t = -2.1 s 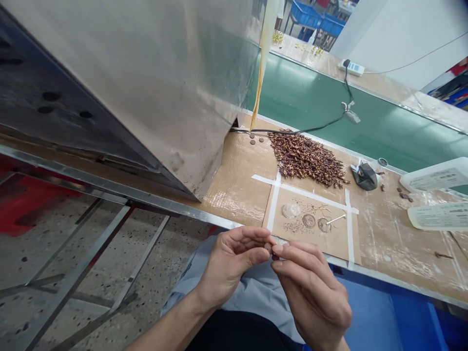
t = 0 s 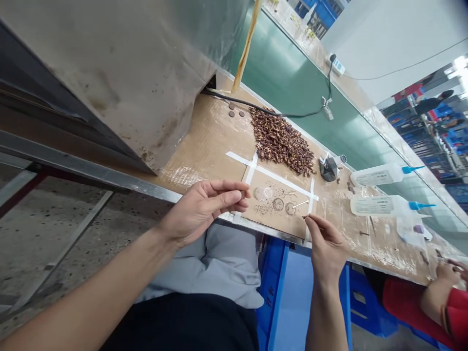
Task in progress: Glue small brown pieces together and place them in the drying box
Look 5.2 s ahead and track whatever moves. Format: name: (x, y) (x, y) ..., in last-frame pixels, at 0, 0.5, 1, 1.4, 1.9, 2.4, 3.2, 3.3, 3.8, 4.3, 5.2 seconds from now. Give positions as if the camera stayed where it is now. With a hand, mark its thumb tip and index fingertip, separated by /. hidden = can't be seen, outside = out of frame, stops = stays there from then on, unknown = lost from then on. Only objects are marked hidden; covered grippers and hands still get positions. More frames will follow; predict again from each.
small brown figurine: (305, 217) (289, 201) (270, 191) (270, 192) (271, 192) (267, 188) (270, 194) (266, 195) (250, 194) (245, 193) (242, 195)
small brown round base: (246, 197) (239, 193) stops
left hand: (245, 195)/(247, 189) (238, 192)/(241, 185) (239, 195)/(242, 189) (237, 197)/(241, 189) (236, 197)/(241, 190) (236, 197)/(241, 190) (239, 197)/(241, 190) stops
right hand: (307, 218)/(309, 216) (295, 204)/(296, 201) (277, 192)/(275, 190) (275, 193)/(275, 190) (277, 192)/(277, 189) (276, 190)/(270, 187) (278, 197)/(278, 191) (273, 198)/(273, 191) (256, 194)/(255, 190) (252, 193)/(250, 189) (249, 198)/(246, 194)

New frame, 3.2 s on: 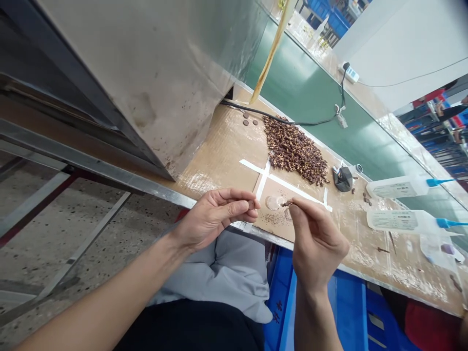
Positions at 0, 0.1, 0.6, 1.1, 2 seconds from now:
small brown figurine: (286, 204) (282, 205) (267, 204) (262, 202) (259, 204)
right hand: (294, 207)/(294, 201) (290, 208)/(289, 201) (272, 204)/(271, 199) (269, 202)/(266, 198) (265, 207)/(262, 203)

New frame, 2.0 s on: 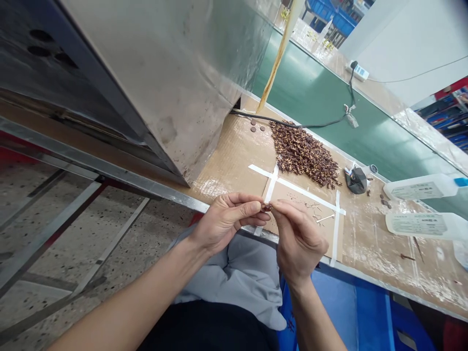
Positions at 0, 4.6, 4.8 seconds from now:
right hand: (275, 210)/(272, 206) (349, 273)/(342, 277) (390, 298)/(375, 294)

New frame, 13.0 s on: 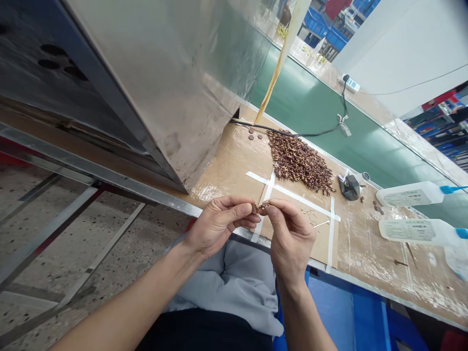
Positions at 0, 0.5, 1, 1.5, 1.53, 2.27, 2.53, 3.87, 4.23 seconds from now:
small brown figurine: (263, 209) (261, 208) (260, 208) (259, 208) (259, 208) (351, 236) (355, 248) (340, 285) hidden
small brown round base: (255, 209) (255, 208) (254, 209) (255, 208) (255, 208) (345, 234) (351, 247) (336, 282) hidden
left hand: (256, 208)/(255, 205) (256, 208)/(254, 204) (254, 207)/(253, 204) (256, 206)/(256, 203) (257, 206)/(256, 203) (256, 198)/(262, 200) (258, 199)/(262, 200) unknown
right hand: (270, 207)/(268, 203) (268, 208)/(267, 203) (267, 210)/(265, 208) (265, 210)/(263, 207) (265, 211)/(263, 207) (356, 242)/(358, 237) (365, 250)/(359, 247) (343, 278)/(339, 282) unknown

